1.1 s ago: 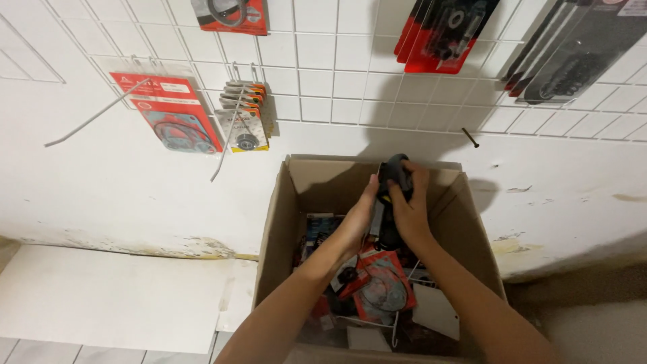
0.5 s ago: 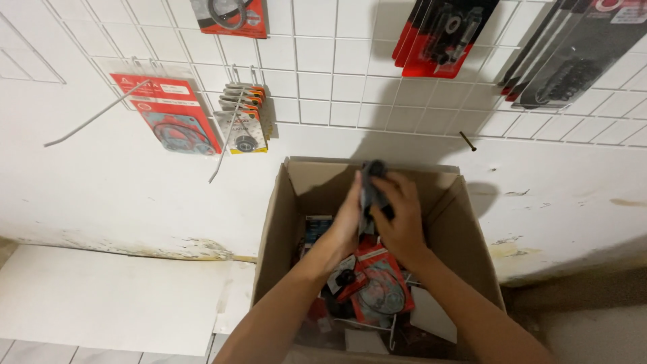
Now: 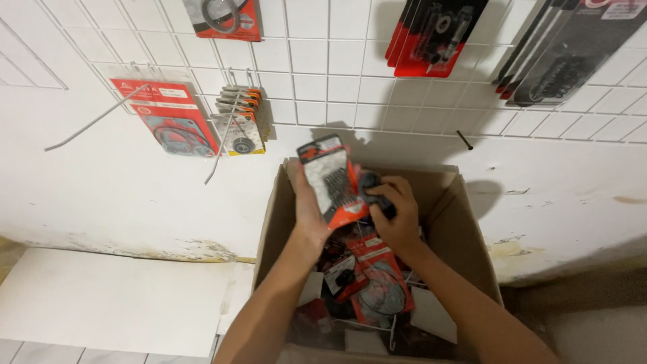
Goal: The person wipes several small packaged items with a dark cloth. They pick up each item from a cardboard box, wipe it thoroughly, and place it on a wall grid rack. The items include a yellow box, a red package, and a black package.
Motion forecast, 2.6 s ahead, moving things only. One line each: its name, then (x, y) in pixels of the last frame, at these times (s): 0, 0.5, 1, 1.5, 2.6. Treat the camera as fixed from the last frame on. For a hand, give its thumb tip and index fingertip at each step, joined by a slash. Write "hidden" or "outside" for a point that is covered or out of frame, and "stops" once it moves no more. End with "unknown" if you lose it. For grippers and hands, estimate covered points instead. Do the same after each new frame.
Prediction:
dark cloth: (376, 194) (380, 191) (385, 190) (389, 177) (366, 198)
black, white and red blister package: (333, 182) (348, 182) (355, 189) (366, 202) (372, 181)
left hand: (295, 154)/(335, 150) (319, 154)/(353, 159) (329, 158)/(358, 171) (357, 169)/(354, 184) (350, 172)/(378, 182)
right hand: (369, 210)/(368, 200) (380, 202)/(368, 172) (389, 191)/(380, 177) (395, 183)/(392, 168) (366, 215)/(363, 199)

